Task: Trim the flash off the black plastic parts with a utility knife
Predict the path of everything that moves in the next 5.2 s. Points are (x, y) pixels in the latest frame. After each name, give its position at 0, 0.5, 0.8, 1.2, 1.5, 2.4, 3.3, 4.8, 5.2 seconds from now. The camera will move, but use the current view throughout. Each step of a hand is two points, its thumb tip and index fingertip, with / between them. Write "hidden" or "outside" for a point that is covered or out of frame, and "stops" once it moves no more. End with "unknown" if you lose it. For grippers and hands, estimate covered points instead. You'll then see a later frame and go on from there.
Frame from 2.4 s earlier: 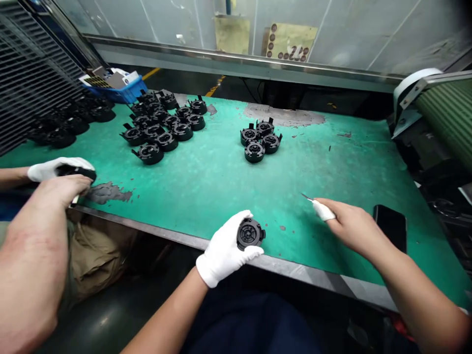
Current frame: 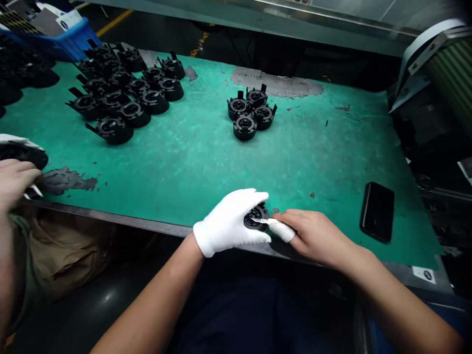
slim utility knife: (267, 221) (266, 223) (266, 216) (267, 222) (268, 213) (267, 227) (269, 220) (275, 206) (273, 205)
left hand: (270, 245)/(268, 198) (273, 235)/(252, 194) (273, 233)/(253, 194) (273, 234)/(251, 194) (274, 238)/(252, 195) (275, 237)/(255, 195) (274, 237)/(257, 196) (271, 230)/(253, 196) (271, 230)/(254, 197)
right hand: (283, 228)/(271, 224) (282, 230)/(270, 223) (282, 224)/(269, 217) (288, 230)/(273, 219) (289, 223)/(274, 213) (285, 238)/(278, 241) (292, 231)/(284, 234) (292, 209)/(277, 203) (289, 208)/(276, 205)

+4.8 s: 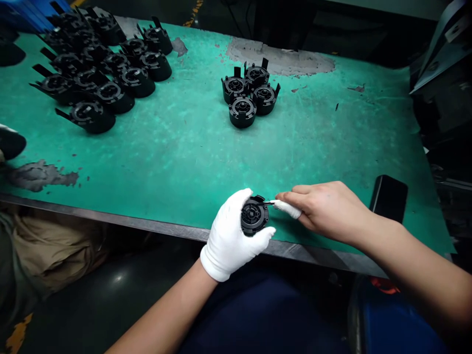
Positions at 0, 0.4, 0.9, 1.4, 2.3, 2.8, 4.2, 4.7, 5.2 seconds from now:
round black plastic part: (254, 215) (254, 216) (254, 216) (256, 218) (264, 211) stops
slim utility knife: (274, 203) (273, 202) (277, 219) (271, 215) (283, 223) (279, 225) (288, 217) (287, 216) (277, 210)
left hand: (270, 230)/(250, 193) (269, 229)/(252, 194) (270, 230)/(251, 194) (270, 236)/(244, 201) (279, 230)/(257, 189) (280, 231)/(259, 195) (280, 228)/(259, 191) (281, 227)/(261, 197) (279, 225)/(265, 200)
right hand: (294, 207)/(277, 200) (290, 205)/(275, 201) (293, 235)/(277, 227) (279, 222)/(270, 213) (302, 237)/(285, 224) (296, 242)/(280, 235) (302, 235)/(287, 224) (296, 229)/(282, 217) (294, 220)/(284, 207)

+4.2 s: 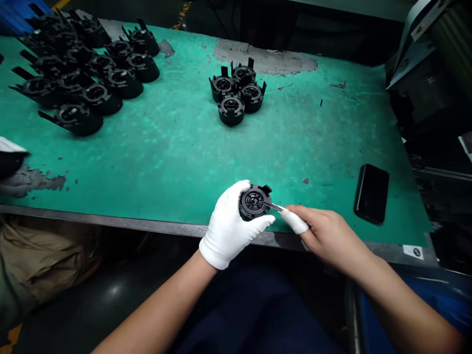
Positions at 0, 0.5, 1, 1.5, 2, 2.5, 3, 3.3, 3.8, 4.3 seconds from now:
round black plastic part: (255, 203) (254, 203) (252, 203) (255, 202) (255, 203) (255, 203) (249, 208) (243, 205) (244, 203) (250, 210)
slim utility knife: (279, 208) (277, 207) (268, 203) (278, 209) (275, 214) (278, 213) (279, 212) (269, 212) (266, 204) (267, 227)
left hand: (271, 219)/(249, 185) (272, 218)/(251, 190) (270, 216)/(254, 192) (274, 217)/(249, 195) (274, 213)/(252, 194) (272, 211)/(253, 193) (259, 221)/(252, 189) (249, 223)/(243, 174) (254, 222)/(247, 180) (268, 230)/(244, 188)
right hand: (292, 225)/(278, 216) (286, 218)/(273, 209) (284, 211)/(275, 199) (289, 216)/(279, 207) (291, 224)/(282, 212) (292, 221)/(282, 210) (289, 225)/(279, 215) (284, 218)/(272, 211) (286, 210)/(271, 202) (285, 241)/(266, 227)

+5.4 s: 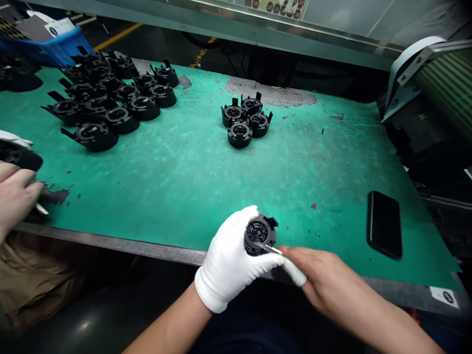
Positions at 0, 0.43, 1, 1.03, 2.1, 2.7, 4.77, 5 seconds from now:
round black plastic part: (260, 235) (257, 232) (248, 225) (248, 224) (257, 225) (249, 229) (239, 227) (239, 225)
slim utility knife: (275, 251) (285, 254) (271, 233) (272, 231) (270, 219) (270, 245) (251, 260) (196, 298)
left hand: (281, 260)/(255, 211) (258, 244)/(251, 199) (257, 240)/(242, 198) (258, 240)/(243, 199) (268, 234)/(249, 206) (256, 244)/(251, 204) (255, 235)/(234, 206) (256, 236)/(233, 206)
right hand: (299, 271)/(274, 256) (314, 268)/(287, 255) (294, 241)/(273, 227) (295, 239)/(274, 225) (288, 233)/(275, 218) (289, 259)/(268, 247) (252, 277)/(249, 287) (217, 335)/(226, 322)

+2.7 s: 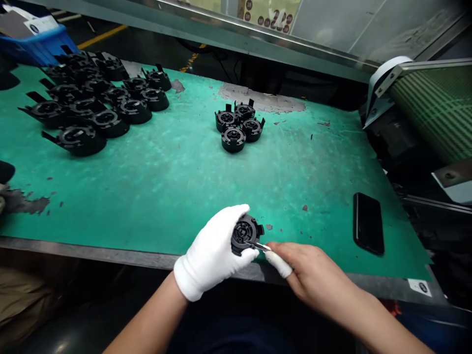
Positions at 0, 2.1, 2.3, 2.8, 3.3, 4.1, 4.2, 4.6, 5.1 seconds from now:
round black plastic part: (245, 234) (235, 233) (235, 231) (235, 236) (233, 242) (226, 232) stops
slim utility knife: (265, 249) (248, 265) (193, 308) hidden hidden (254, 232) (253, 231) (270, 196) (267, 205)
left hand: (252, 248)/(246, 209) (250, 240)/(230, 212) (252, 241)/(229, 212) (255, 251)/(225, 214) (243, 255)/(228, 215) (245, 240)/(219, 208) (245, 239)/(220, 209) (245, 240)/(221, 208) (246, 241)/(224, 211)
right hand: (284, 262)/(264, 252) (249, 283)/(246, 292) (216, 344)/(224, 330) unknown

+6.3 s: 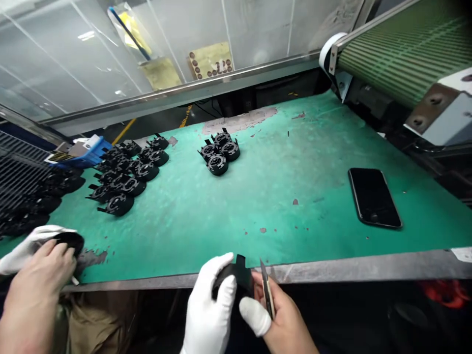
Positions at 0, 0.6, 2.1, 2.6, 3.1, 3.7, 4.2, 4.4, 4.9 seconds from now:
round black plastic part: (235, 282) (244, 280) (255, 307) (232, 291) (230, 289) (231, 294) stops
slim utility knife: (268, 290) (265, 289) (279, 285) (255, 293) (249, 287) stops
left hand: (225, 274)/(226, 256) (249, 289)/(240, 266) unknown
right hand: (248, 301)/(248, 276) (270, 291)/(257, 305) (258, 295)/(245, 283) (264, 298)/(252, 317) (253, 290)/(250, 315) (254, 289)/(253, 312) (253, 284)/(252, 313) (251, 285)/(250, 307) (253, 287)/(254, 316)

